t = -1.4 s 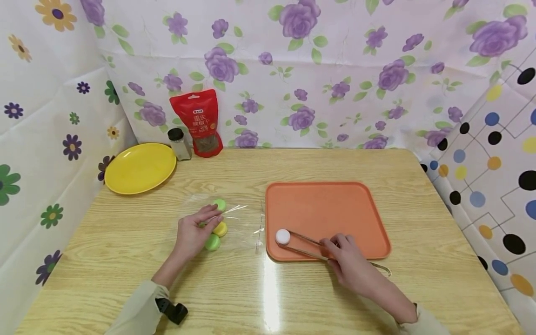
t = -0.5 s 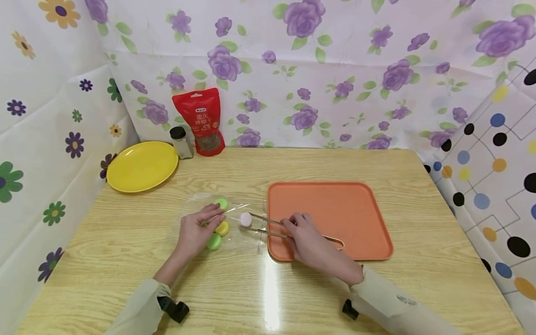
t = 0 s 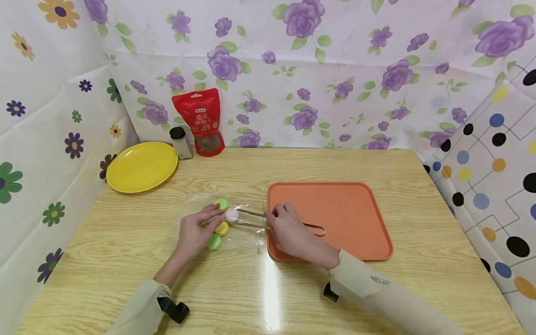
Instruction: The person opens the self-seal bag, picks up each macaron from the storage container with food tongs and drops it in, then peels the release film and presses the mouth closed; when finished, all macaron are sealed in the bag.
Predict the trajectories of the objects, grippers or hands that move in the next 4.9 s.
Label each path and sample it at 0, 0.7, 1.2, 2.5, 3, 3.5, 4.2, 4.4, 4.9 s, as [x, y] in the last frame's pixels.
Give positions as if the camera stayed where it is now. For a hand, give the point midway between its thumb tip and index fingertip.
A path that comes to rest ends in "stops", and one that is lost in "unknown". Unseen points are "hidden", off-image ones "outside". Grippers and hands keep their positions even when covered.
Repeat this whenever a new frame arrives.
metal food tongs: [275, 222] [272, 220] [297, 226] [405, 234] [419, 243] [418, 241] [419, 249] stops
pale pink macaron: [232, 215] [228, 214] [228, 215] [228, 215] [228, 215] [228, 215] [219, 216] stops
left hand: [222, 213] [223, 213] [223, 213] [225, 213] [224, 214] [222, 214] [212, 214] stops
right hand: [265, 221] [263, 218] [287, 223] [394, 229] [410, 233] [398, 225] [248, 245] [242, 241] [240, 236]

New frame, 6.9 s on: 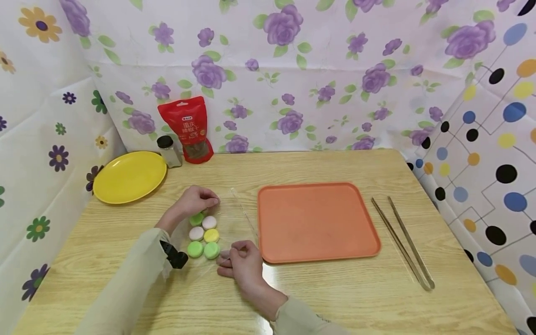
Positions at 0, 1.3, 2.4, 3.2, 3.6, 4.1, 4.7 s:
clear self-seal bag with macarons: [214, 230] [243, 203] [282, 266] [279, 277] [286, 268] [283, 260] [286, 258]
thin clear release film strip: hidden hidden [282, 225] [280, 228] [279, 230] [423, 190] hidden
left hand: [217, 199] [189, 186] [241, 242] [253, 248] [247, 246] [236, 236] [238, 236]
right hand: [229, 246] [276, 180] [310, 239] [248, 242] [286, 202] [431, 180] [419, 210]

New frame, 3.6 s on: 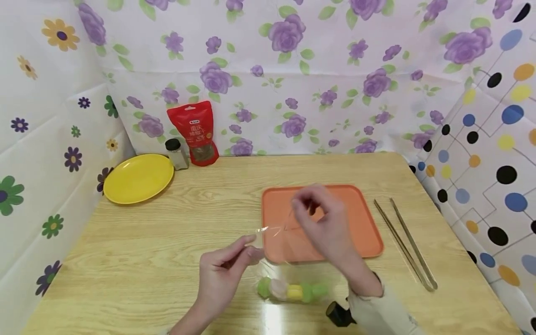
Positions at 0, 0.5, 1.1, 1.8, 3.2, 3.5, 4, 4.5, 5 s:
clear self-seal bag with macarons: [290, 263] [287, 256] [290, 254] [286, 252] [284, 258] [285, 258] [285, 262] [280, 269] [280, 266]
thin clear release film strip: [283, 226] [423, 190] hidden hidden hidden hidden hidden hidden hidden
left hand: [252, 242] [241, 233] [244, 232] [241, 229] [235, 231] [240, 233] [243, 234] [240, 236] [243, 240]
right hand: [290, 199] [432, 179] [421, 210] [320, 217] [327, 232] [324, 232] [306, 228] [252, 244] [272, 246]

